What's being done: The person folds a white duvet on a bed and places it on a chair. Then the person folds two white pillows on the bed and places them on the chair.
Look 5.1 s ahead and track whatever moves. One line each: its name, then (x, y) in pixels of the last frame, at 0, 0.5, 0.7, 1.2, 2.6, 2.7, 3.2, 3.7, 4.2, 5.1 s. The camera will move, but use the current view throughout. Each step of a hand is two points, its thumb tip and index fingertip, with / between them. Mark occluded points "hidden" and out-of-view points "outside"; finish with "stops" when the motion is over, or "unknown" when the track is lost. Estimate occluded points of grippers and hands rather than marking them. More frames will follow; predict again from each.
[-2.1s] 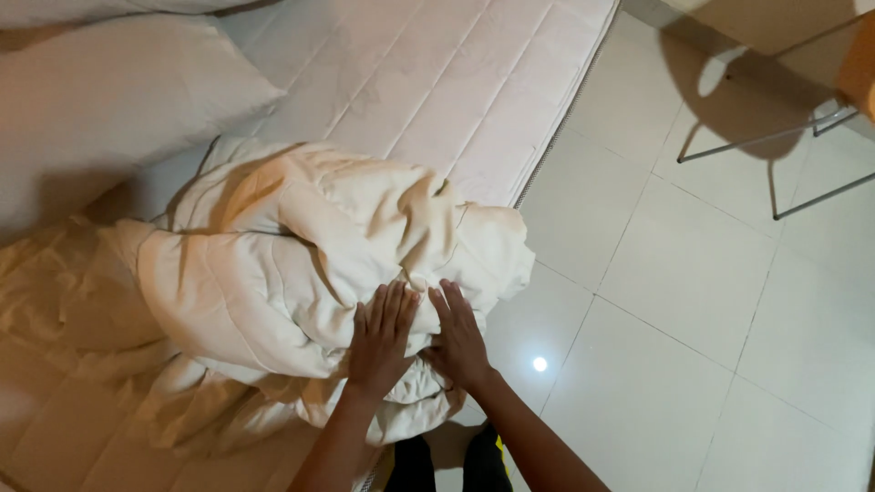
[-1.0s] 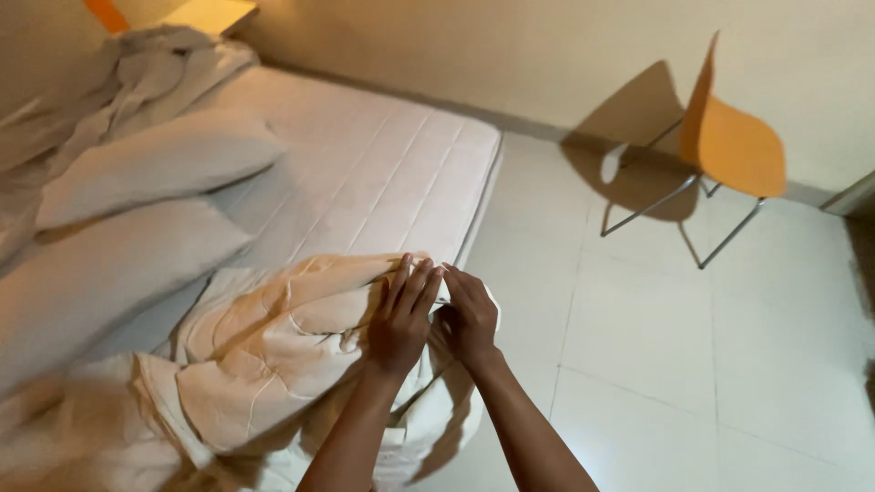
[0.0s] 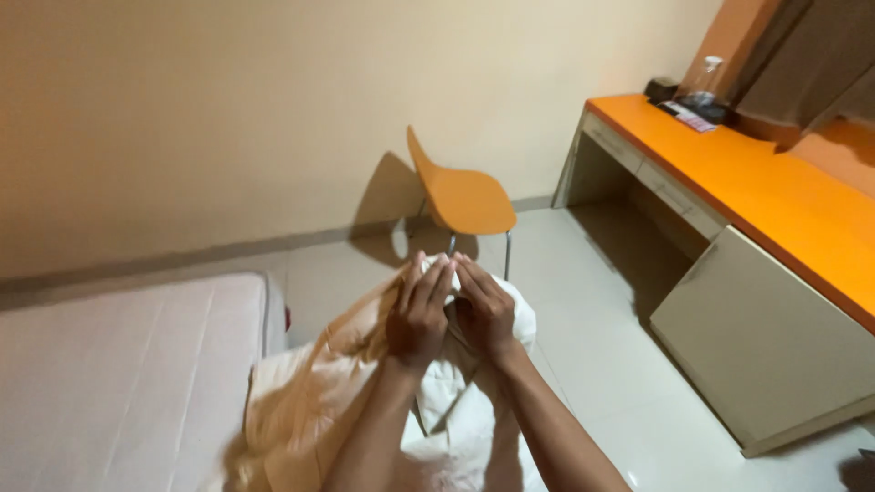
white duvet: (390, 390) (451, 327) (479, 304) (514, 257) (463, 216) (460, 222) (474, 243) stops
left hand: (431, 296)/(451, 267) (488, 200)/(505, 178) (508, 171)/(521, 152) (520, 137)/(526, 122) (450, 101)/(454, 87) (448, 109)/(450, 96) (465, 181)/(458, 174) (457, 199)/(454, 191) (463, 183)/(457, 165) (518, 189)/(512, 162)
right hand: (460, 292)/(454, 262) (509, 203)/(508, 178) (528, 173)/(526, 151) (533, 138)/(530, 117) (463, 99)/(455, 88) (457, 106)/(452, 96) (474, 167)/(472, 157) (473, 190)/(470, 177) (467, 174)/(462, 159) (524, 183)/(519, 160)

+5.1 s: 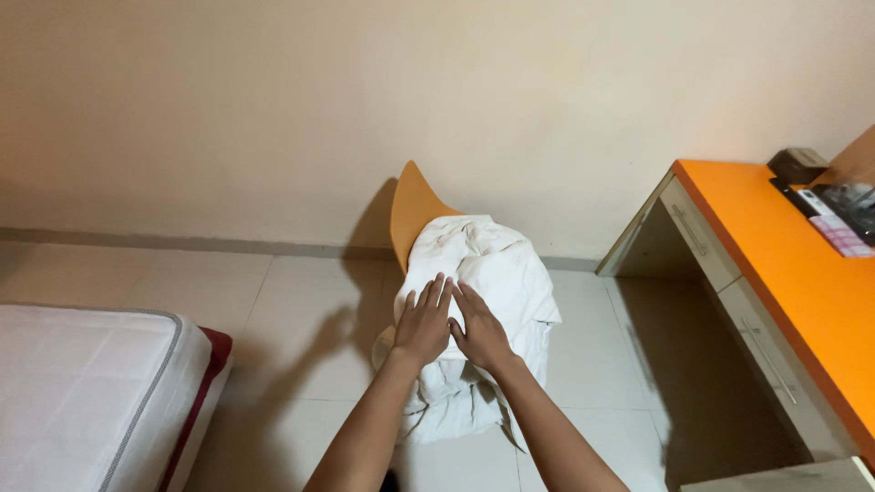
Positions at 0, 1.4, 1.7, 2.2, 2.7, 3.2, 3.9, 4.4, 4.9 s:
left hand: (447, 323)/(448, 281) (386, 290)/(394, 247) (357, 301)/(360, 259) (181, 406)/(133, 373) outside outside unknown
right hand: (451, 322)/(453, 285) (391, 294)/(394, 256) (360, 303)/(359, 266) (176, 408)/(145, 376) outside outside unknown

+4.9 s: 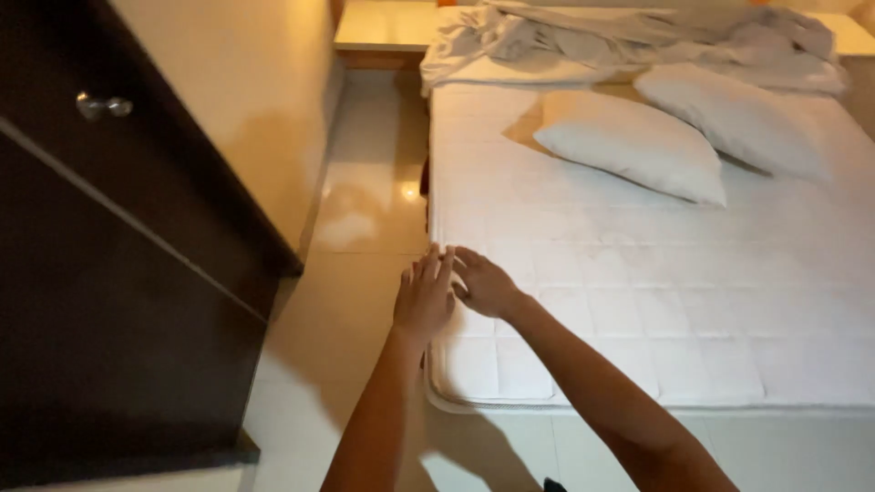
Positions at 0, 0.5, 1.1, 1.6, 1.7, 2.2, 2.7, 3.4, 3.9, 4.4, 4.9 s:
white pillow: (632, 145) (632, 145) (632, 145) (632, 145) (632, 145) (632, 145) (632, 145) (569, 113) (567, 103) (547, 82) (548, 66)
left hand: (447, 295)/(447, 248) (471, 202)/(478, 149) (377, 131)/(381, 86) (410, 89)/(418, 37) (422, 83)/(431, 29) (455, 105)/(480, 71) (477, 129)/(500, 108) (500, 131)/(516, 118) (499, 129)/(514, 123) (462, 134)/(480, 129) (481, 127)/(493, 121)
right hand: (454, 287)/(446, 254) (485, 194)/(483, 157) (418, 126)/(392, 97) (431, 83)/(430, 46) (439, 88)/(439, 53) (472, 105)/(491, 86) (484, 128)/(506, 115) (460, 150)/(482, 147) (468, 141)/(490, 136) (497, 123)/(515, 111) (495, 146)/(512, 137)

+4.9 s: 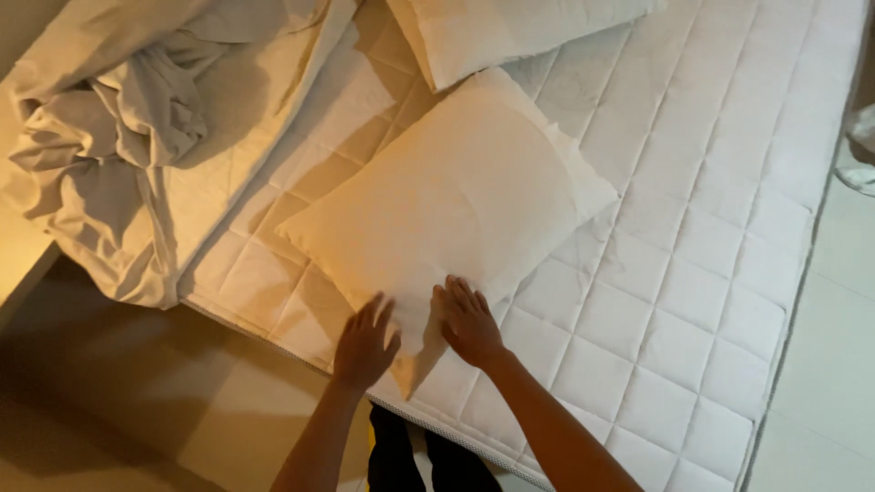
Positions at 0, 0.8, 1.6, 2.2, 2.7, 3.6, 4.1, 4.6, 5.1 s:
white pillow: (448, 216) (448, 216) (448, 216) (420, 213) (414, 206) (417, 224) (426, 234) (429, 243) (382, 314)
left hand: (401, 335)/(394, 301) (408, 303)/(397, 275) (409, 272)/(393, 239) (395, 282)/(375, 251) (396, 275)/(375, 249) (412, 226)/(388, 206) (409, 223)/(395, 204) (396, 223)/(391, 211) (403, 269)/(395, 252)
right hand: (444, 324)/(440, 286) (446, 315)/(444, 288) (452, 233)/(460, 199) (442, 263)/(455, 233) (446, 264)/(459, 234) (455, 260)/(467, 231) (457, 254)/(467, 224) (456, 258)/(466, 225) (459, 274)/(470, 245)

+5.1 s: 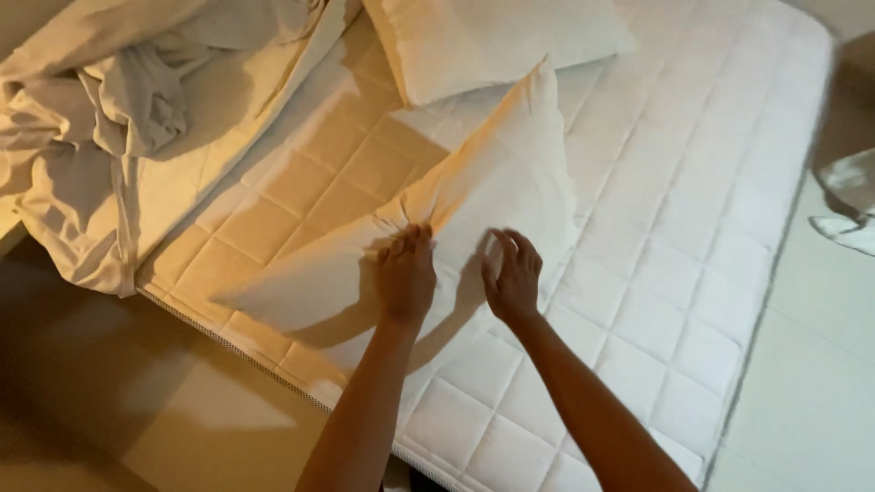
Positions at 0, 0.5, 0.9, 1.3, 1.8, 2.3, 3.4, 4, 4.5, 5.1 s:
white pillow: (424, 246) (400, 327) (383, 367) (404, 394) outside outside outside outside outside outside
left hand: (430, 244)/(424, 227) (407, 343)/(404, 320) (355, 396)/(339, 351) (351, 432)/(352, 400) outside/(470, 490) outside/(501, 479) outside outside outside/(528, 490) outside/(526, 472)
right hand: (485, 260)/(499, 231) (434, 297)/(437, 273) (401, 390)/(417, 352) (431, 419)/(436, 410) outside outside outside outside outside outside/(566, 480)

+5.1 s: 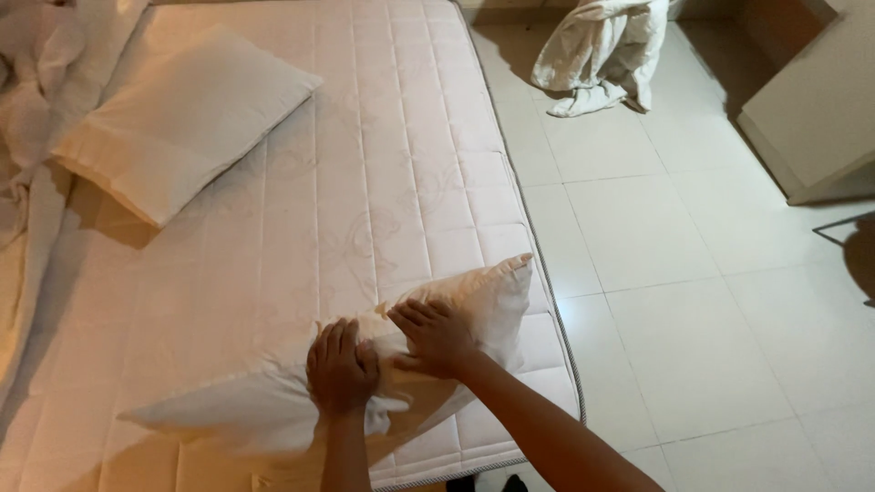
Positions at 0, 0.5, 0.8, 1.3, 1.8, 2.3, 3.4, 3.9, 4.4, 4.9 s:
white pillow: (362, 369) (365, 366) (371, 366) (406, 384) (467, 387) (557, 343) (565, 338) (562, 337) (562, 334) (565, 323)
left hand: (364, 339)/(353, 320) (365, 335)/(357, 317) (370, 332)/(364, 318) (407, 345)/(395, 343) (497, 316)/(484, 334) (545, 306)/(531, 320) (582, 307)/(558, 288) (579, 306)/(554, 286) (584, 298)/(561, 280) (581, 285)/(559, 272)
right hand: (391, 362)/(393, 311) (390, 354)/(396, 310) (394, 356)/(401, 311) (447, 360)/(443, 340) (519, 325)/(514, 314) (586, 305)/(576, 302) (613, 320)/(596, 290) (633, 300)/(633, 251) (630, 305)/(628, 247) (631, 293)/(628, 241)

